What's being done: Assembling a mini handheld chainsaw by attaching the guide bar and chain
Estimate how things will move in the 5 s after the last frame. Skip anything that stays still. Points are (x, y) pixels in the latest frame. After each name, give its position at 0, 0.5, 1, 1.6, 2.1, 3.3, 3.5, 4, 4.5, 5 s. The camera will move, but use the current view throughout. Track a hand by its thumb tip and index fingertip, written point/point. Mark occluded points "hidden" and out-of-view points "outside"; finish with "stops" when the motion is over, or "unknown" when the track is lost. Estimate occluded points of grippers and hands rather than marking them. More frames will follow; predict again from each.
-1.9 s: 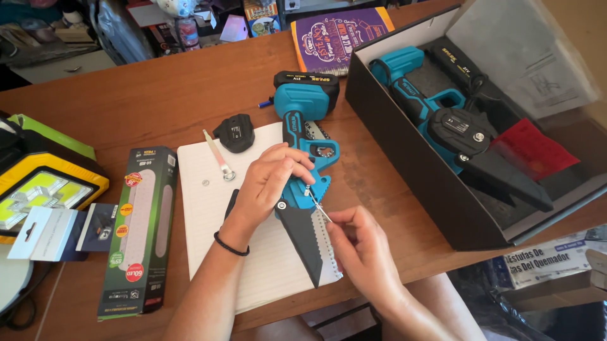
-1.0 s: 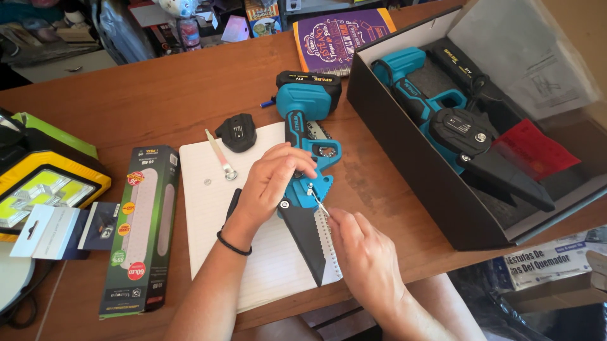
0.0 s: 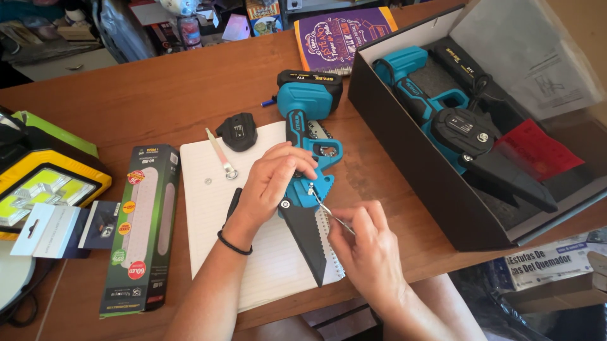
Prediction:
small metal flathead screwdriver: (335, 218) (326, 210) (325, 210) (331, 216) (325, 207) (331, 219) (336, 221) (337, 211) (332, 212) (331, 211)
right hand: (334, 224)/(337, 217) (331, 223)/(334, 214) (338, 222)/(340, 217) (334, 226)/(331, 220) (333, 224)/(335, 212) (325, 229)/(329, 216) (336, 229)/(335, 220) (348, 228)/(347, 219) stops

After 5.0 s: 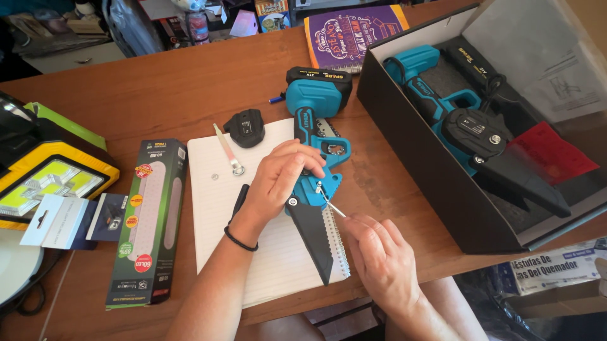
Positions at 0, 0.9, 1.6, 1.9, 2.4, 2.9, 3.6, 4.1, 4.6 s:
small metal flathead screwdriver: (339, 211) (338, 213) (339, 214) (339, 215) (343, 223) (338, 212) (343, 221) (337, 213) (341, 220)
right hand: (351, 228)/(348, 221) (350, 223)/(347, 224) (345, 231)/(352, 227) (343, 231)/(351, 226) (340, 234)/(345, 225) (343, 223)/(348, 214) (345, 228)/(351, 225) (343, 227)/(350, 219) (350, 230)/(346, 229)

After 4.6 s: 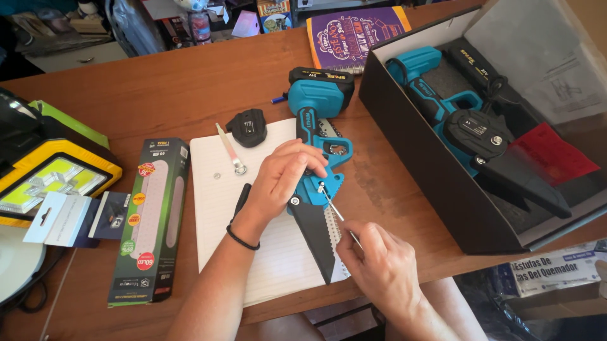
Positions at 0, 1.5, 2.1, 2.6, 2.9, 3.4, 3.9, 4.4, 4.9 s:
right hand: (352, 231)/(349, 229) (346, 224)/(353, 213) (347, 220)/(350, 217) (344, 232)/(354, 229) (358, 220)/(354, 225) (348, 227)/(362, 232) (352, 225)/(367, 234) (359, 228)/(359, 223) (354, 227)/(363, 228)

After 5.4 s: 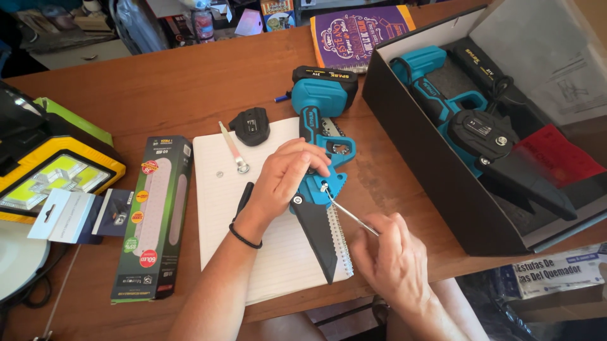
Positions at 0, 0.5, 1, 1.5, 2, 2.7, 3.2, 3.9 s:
small metal flathead screwdriver: (356, 220) (349, 214) (353, 218) (349, 214) (348, 213) (353, 218) (350, 221) (344, 229)
left hand: (304, 153)/(326, 178) (304, 153)/(326, 178) (305, 153)/(326, 179) (304, 153)/(325, 178) (304, 153)/(326, 178) (310, 174)/(324, 188) (315, 179)/(325, 189) (317, 178)/(323, 189)
right hand: (364, 230)/(369, 220) (361, 223)/(369, 227) (367, 228)/(366, 225) (360, 225)/(365, 222) (359, 222)/(374, 234) (365, 231)/(367, 225) (359, 234)/(364, 230) (356, 251)/(357, 243)

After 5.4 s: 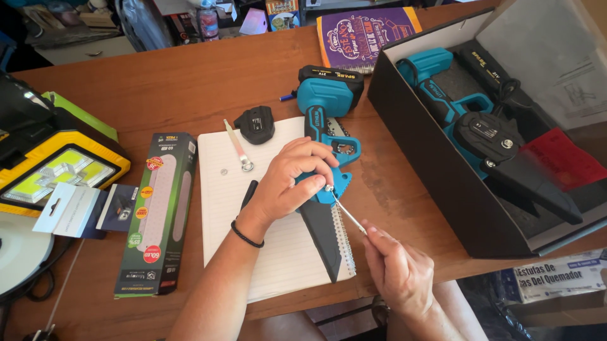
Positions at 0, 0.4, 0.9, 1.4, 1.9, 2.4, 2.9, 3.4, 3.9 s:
right hand: (366, 237)/(374, 231) (364, 241)/(375, 235) (366, 235)/(375, 236) (366, 235)/(363, 235) (367, 234)/(368, 227) (373, 238)/(368, 237) (376, 233)/(370, 231) (369, 231)/(372, 225) (363, 232)/(374, 243)

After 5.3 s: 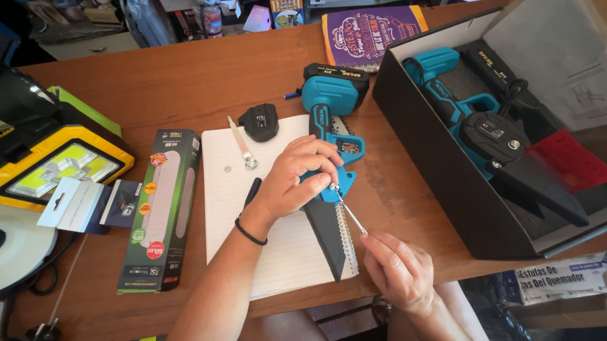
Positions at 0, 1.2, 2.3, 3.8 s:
small metal flathead screwdriver: (357, 222) (363, 227) (353, 221) (370, 217)
left hand: (326, 176)/(333, 187) (326, 174)/(333, 186) (324, 175)/(334, 182) (320, 176)/(337, 167)
right hand: (374, 243)/(366, 237) (366, 242)/(382, 241) (361, 239)/(366, 253) (384, 235)/(377, 244)

